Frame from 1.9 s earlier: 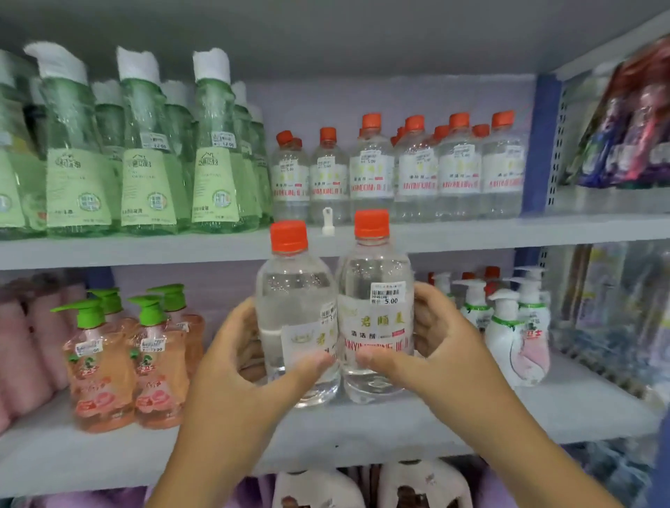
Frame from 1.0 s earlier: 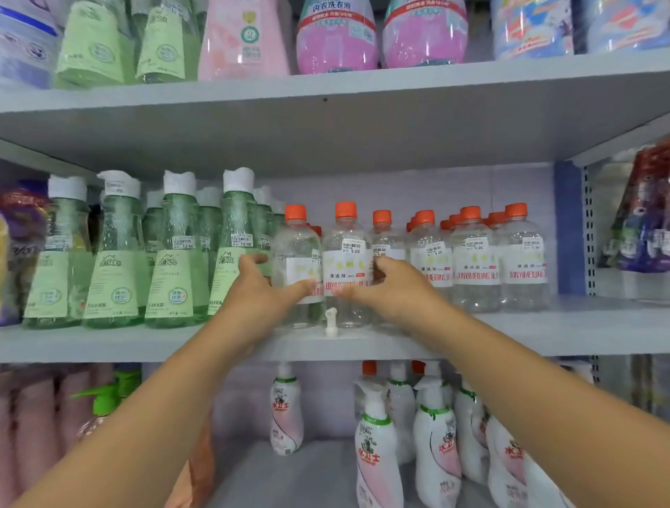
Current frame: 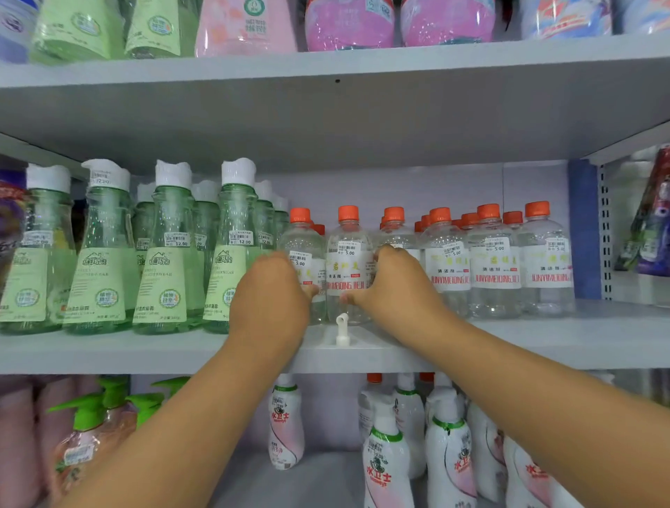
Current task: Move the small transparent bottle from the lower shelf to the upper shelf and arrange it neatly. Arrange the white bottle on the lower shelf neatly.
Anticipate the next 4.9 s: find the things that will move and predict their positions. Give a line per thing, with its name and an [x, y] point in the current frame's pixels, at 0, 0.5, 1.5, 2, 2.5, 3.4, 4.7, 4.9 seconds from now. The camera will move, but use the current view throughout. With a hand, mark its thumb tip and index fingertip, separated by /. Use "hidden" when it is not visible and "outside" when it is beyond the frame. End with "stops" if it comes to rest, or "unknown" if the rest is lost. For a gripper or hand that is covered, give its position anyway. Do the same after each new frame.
white and pink pump bottle: [286, 424] [286, 424] [286, 424] [286, 424] [286, 424] [287, 413] [244, 477] [244, 477]
white and pink pump bottle: [386, 463] [386, 463] [386, 463] [386, 463] [386, 463] [361, 459] [284, 505] [284, 505]
left hand: [318, 283]/[289, 275] [303, 288]/[288, 271] [268, 296]/[213, 263] [316, 269]/[289, 260] [307, 335]/[292, 309] [302, 445]/[285, 414] [385, 455]/[385, 459] [379, 409]/[359, 398]
right hand: [337, 297]/[365, 272] [339, 294]/[363, 273] [540, 292]/[556, 276] [539, 291]/[554, 285] [613, 323]/[620, 274] [348, 486]/[363, 463] [415, 464]/[451, 433] [434, 476]/[474, 442]

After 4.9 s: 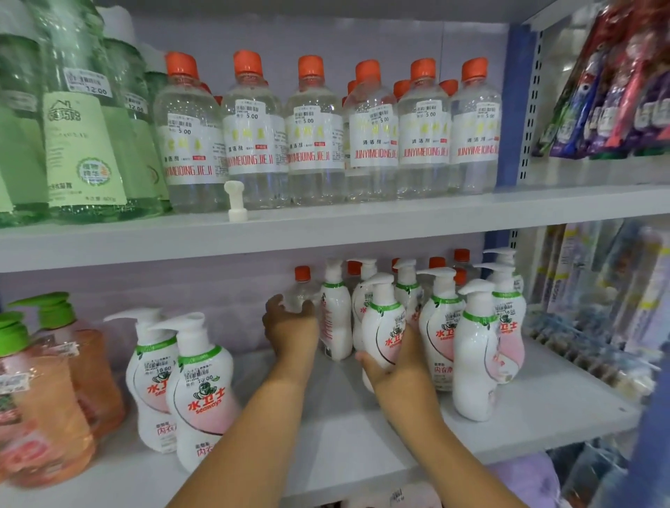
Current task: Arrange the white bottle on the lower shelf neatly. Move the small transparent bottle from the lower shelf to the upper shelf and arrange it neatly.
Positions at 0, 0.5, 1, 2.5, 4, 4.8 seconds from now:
clear bottle with orange cap: [303, 296] [300, 309] [294, 392] [311, 380] [308, 387] [325, 403]
clear bottle with orange cap: [354, 274] [354, 274] [354, 274] hidden [353, 310] [398, 377]
white and pink pump bottle: [383, 333] [381, 335] [297, 318] [261, 382] stops
white and pink pump bottle: [365, 291] [365, 291] [365, 291] [362, 314] [257, 325] [257, 325]
left hand: [306, 304]/[286, 298] [319, 317]/[286, 300] [317, 410]/[275, 353] [331, 418]/[305, 368] [324, 432]/[303, 377] [355, 442]/[326, 386]
right hand: [357, 353]/[394, 321] [363, 355]/[397, 327] [294, 368]/[301, 338] [352, 271]/[352, 270] [335, 304]/[356, 285] [388, 432]/[397, 376]

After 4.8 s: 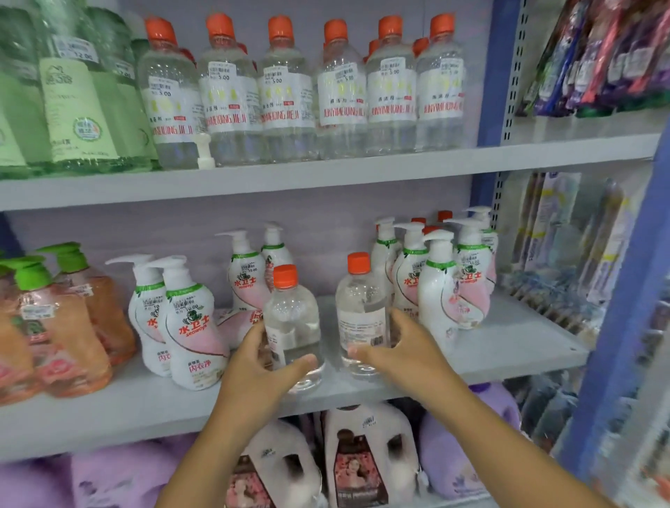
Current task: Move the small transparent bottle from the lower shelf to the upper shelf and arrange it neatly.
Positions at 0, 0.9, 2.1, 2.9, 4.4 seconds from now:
clear bottle with orange cap: [293, 330] [451, 43] [407, 88] [412, 82] [412, 82]
clear bottle with orange cap: [362, 314] [562, 35] [482, 74] [482, 73] [477, 74]
left hand: [320, 364]/[297, 319] [504, 57]/[446, 53] [421, 104]/[389, 96] [449, 99]/[391, 87] [430, 102]/[400, 83]
right hand: [348, 356]/[362, 315] [505, 83]/[512, 70] [476, 113]/[475, 87] [468, 108]/[471, 91] [474, 107]/[473, 86]

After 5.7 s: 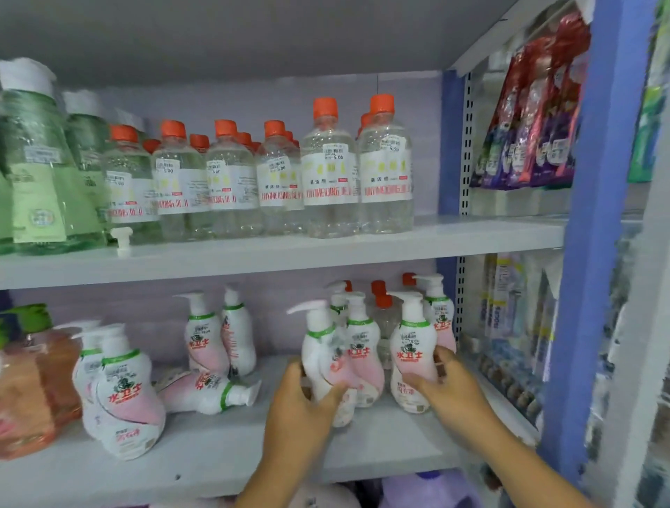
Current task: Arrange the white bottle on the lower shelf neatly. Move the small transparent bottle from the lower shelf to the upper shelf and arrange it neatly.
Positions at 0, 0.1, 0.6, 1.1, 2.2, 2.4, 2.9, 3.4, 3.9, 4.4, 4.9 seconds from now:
clear bottle with orange cap: hidden hidden hidden hidden [348, 316] [348, 316] [348, 316] [346, 318] [352, 371] [295, 383] [182, 151]
clear bottle with orange cap: [385, 327] [385, 327] [385, 327] [385, 327] [385, 327] [385, 327] [385, 327] [394, 354] [412, 371] [361, 388] [225, 147]
white and pink pump bottle: [327, 364] [293, 345] [287, 328] [285, 311] stops
white and pink pump bottle: [362, 351] [362, 351] [362, 351] [356, 350] [271, 366] stops
white and pink pump bottle: [414, 354] [404, 358] [312, 375] [266, 367] [223, 375] stops
white and pink pump bottle: [338, 309] [338, 309] [338, 309] [338, 309] [333, 320] [314, 320] [305, 335] stops
white and pink pump bottle: [439, 317] [439, 317] [439, 317] [439, 317] [435, 325] [450, 334] [458, 335] stops
left hand: [346, 385]/[324, 368] [310, 365]/[289, 348] [287, 331]/[280, 332] [287, 377]/[265, 338] [345, 338]/[319, 308] [326, 337]/[291, 313] [354, 320]/[341, 297] [367, 334]/[342, 321] [378, 405]/[345, 365] [320, 431]/[286, 374] [171, 184]/[152, 152]
right hand: [406, 381]/[414, 353] [394, 390]/[402, 360] [299, 402]/[321, 364] [339, 373]/[365, 344] [417, 343]/[434, 332] [431, 352]/[445, 342] [382, 357]/[408, 327] [383, 383]/[400, 355] [410, 414]/[416, 362] [338, 439]/[363, 383] [190, 191]/[229, 159]

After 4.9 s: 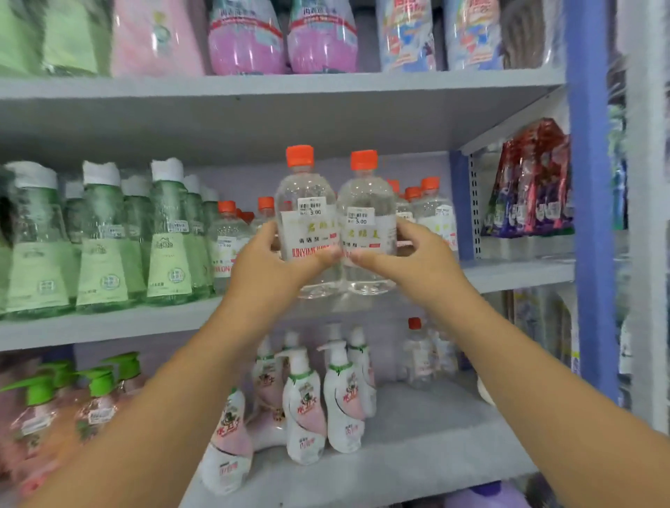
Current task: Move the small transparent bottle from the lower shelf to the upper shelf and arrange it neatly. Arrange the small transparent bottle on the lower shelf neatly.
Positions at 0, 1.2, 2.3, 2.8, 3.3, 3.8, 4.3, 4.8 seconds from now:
clear bottle with orange cap: [308, 223] [312, 240] [312, 239] [312, 239] [312, 239] [312, 239] [312, 239] hidden
clear bottle with orange cap: [367, 224] [354, 237] stops
clear bottle with orange cap: [418, 353] [418, 353] [418, 353] [419, 348] [411, 372] [395, 405] [354, 412] [203, 252]
clear bottle with orange cap: [444, 351] [444, 351] [444, 351] [443, 340] [433, 354] [436, 404] [414, 390] [284, 248]
left hand: [344, 249]/[316, 228] [327, 261]/[304, 251] [419, 376]/[419, 364] [437, 363]/[421, 349] [427, 389]/[419, 379] [424, 437]/[384, 400] [371, 450]/[336, 405] [222, 288]/[188, 247]
right hand: [351, 253]/[362, 230] [354, 253]/[374, 227] [441, 385]/[441, 376] [434, 346]/[438, 346] [425, 368]/[432, 362] [420, 438]/[434, 395] [392, 425]/[423, 383] [238, 269]/[294, 244]

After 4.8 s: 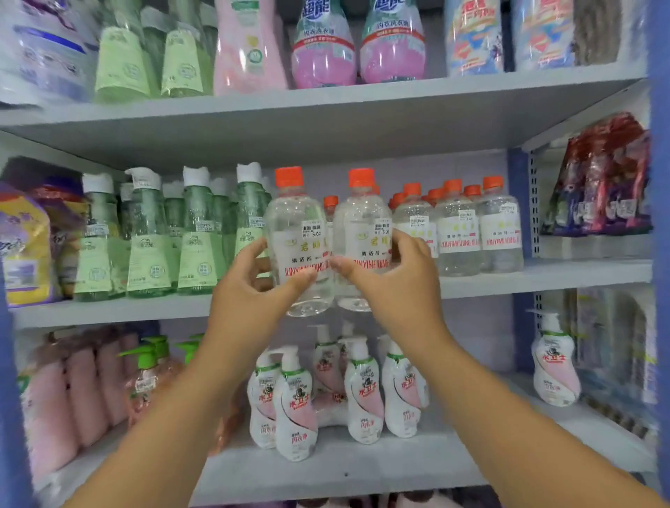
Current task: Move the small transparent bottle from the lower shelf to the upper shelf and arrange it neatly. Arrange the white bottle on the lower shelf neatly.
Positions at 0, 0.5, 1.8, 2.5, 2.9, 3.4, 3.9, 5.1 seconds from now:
clear bottle with orange cap: [298, 243] [272, 238] [293, 242] [293, 242] hidden hidden hidden hidden
clear bottle with orange cap: [363, 241] [318, 225] [334, 238] [334, 238] [334, 238] hidden hidden hidden
white and pink pump bottle: [295, 408] [295, 408] [295, 408] [310, 410] [450, 396] [452, 380] stops
white and pink pump bottle: [402, 393] [402, 393] [402, 393] [410, 387] [526, 387] [525, 375] [523, 377] [530, 371]
left hand: [315, 274]/[287, 238] [290, 251]/[267, 228] [277, 333]/[267, 312] [322, 439]/[305, 414] [462, 425]/[450, 404] [459, 400]/[437, 386] [538, 402]/[522, 378] [542, 394]/[526, 374]
right hand: [330, 257]/[370, 237] [297, 237]/[333, 231] [400, 323]/[395, 310] [395, 415]/[416, 388] [515, 414]/[534, 388] [520, 406]/[538, 378] [534, 369]/[552, 361] [561, 383]/[577, 361]

